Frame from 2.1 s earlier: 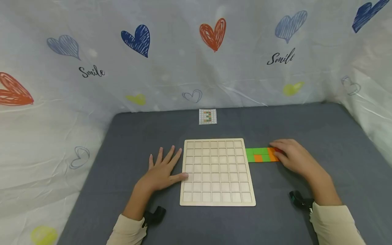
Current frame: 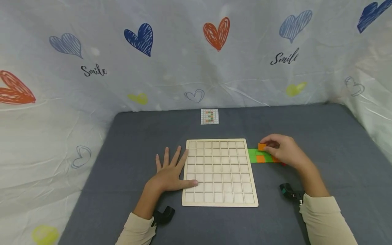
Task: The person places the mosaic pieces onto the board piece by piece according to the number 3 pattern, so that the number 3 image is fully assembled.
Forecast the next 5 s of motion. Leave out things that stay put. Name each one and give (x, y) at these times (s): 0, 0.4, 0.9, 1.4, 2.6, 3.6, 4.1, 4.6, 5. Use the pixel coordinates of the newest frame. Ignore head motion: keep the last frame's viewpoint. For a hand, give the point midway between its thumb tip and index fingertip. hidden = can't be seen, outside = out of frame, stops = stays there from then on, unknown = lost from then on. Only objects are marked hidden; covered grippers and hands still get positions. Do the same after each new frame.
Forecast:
orange square tile: (262, 147) (253, 146) (241, 148) (229, 151) (212, 152) (208, 153) stops
right hand: (261, 146) (251, 146) (240, 148) (228, 151) (211, 151) (207, 155) (209, 160) (240, 153) (266, 153)

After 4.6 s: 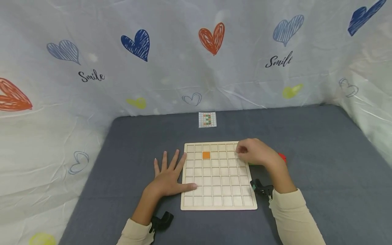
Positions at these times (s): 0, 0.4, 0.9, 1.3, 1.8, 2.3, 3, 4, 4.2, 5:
green square tile: (264, 153) (264, 153) (265, 154) (265, 154) (265, 153) (259, 150) (236, 150) (217, 155) stops
right hand: (238, 155) (263, 154) (265, 156) (265, 155) (264, 152) (258, 148) (235, 149) (217, 154) (215, 153) (214, 155)

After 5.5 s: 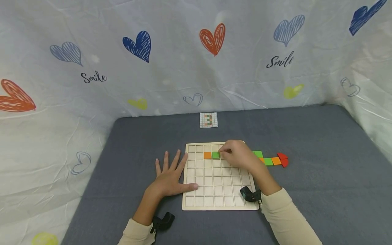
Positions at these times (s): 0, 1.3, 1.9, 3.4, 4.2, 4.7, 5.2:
red quarter-circle tile: (282, 157) hidden (276, 144) (241, 154) (242, 150) stops
right hand: (219, 153) (279, 151) (274, 146) (243, 148) (239, 153) stops

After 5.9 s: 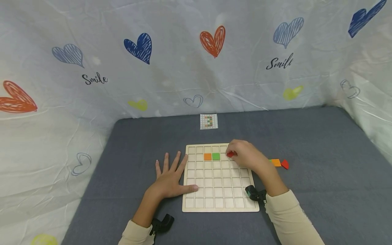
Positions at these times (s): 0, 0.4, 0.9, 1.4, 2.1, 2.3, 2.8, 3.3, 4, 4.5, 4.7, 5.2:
red quarter-circle tile: (231, 154) (225, 157) stops
green square tile: hidden (268, 163) (268, 163) (268, 163) (268, 163) (268, 163) (268, 162) (264, 161) (246, 164) (236, 165) (234, 165) (229, 164)
right hand: (228, 157) (223, 159) (223, 159) (222, 158) (259, 155) (265, 159) (265, 163) (261, 162) (244, 166) (234, 166) (232, 166) (228, 167)

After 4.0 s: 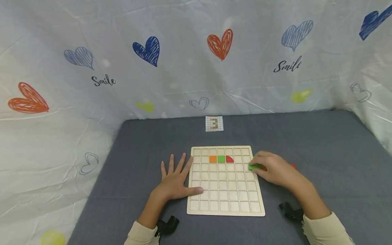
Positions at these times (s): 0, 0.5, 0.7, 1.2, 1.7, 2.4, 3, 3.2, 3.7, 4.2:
green square tile: (252, 167) (242, 168) (240, 168) (235, 167) (232, 167) stops
right hand: (250, 170) (240, 169) (238, 169) (233, 170) (231, 171) (231, 172) (235, 179) (241, 178) (234, 175) (230, 176)

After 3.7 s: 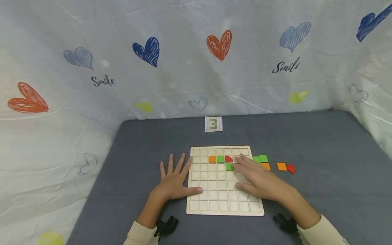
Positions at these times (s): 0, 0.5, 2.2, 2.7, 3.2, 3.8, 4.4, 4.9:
orange square tile: (282, 167) (282, 167) (280, 169) (272, 171) (256, 172) (238, 175) (233, 176) (230, 176)
right hand: (233, 175) (230, 176) (278, 172) (271, 172) (254, 175) (238, 178) (234, 180) (232, 179)

